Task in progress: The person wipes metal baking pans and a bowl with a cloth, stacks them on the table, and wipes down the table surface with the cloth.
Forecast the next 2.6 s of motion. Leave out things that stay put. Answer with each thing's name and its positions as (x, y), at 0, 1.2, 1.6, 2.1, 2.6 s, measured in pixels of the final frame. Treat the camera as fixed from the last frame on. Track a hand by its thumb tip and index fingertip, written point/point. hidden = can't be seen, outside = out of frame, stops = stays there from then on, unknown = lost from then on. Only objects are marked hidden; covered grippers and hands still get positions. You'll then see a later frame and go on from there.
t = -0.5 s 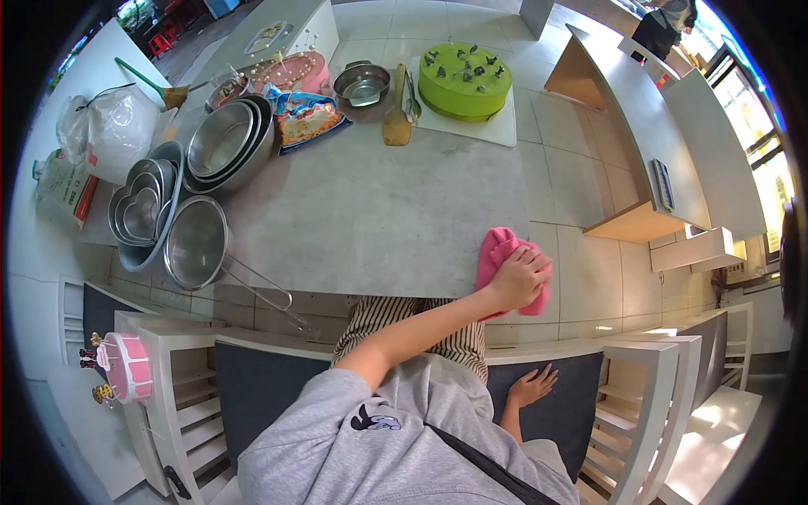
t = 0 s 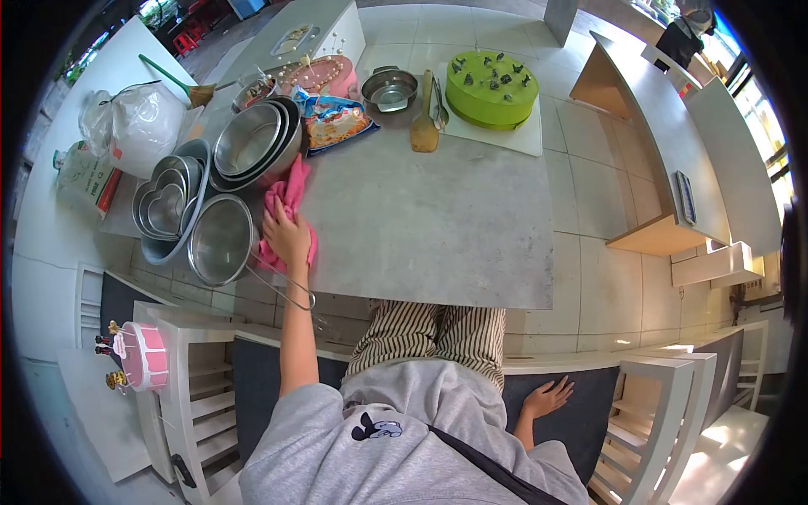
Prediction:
pink cloth: (288, 217) (529, 259) (341, 207) (396, 172) (525, 258)
left hand: (302, 212)/(284, 194) (545, 290)/(560, 267) (354, 221)/(339, 198) (421, 178)/(404, 155) (546, 285)/(559, 259)

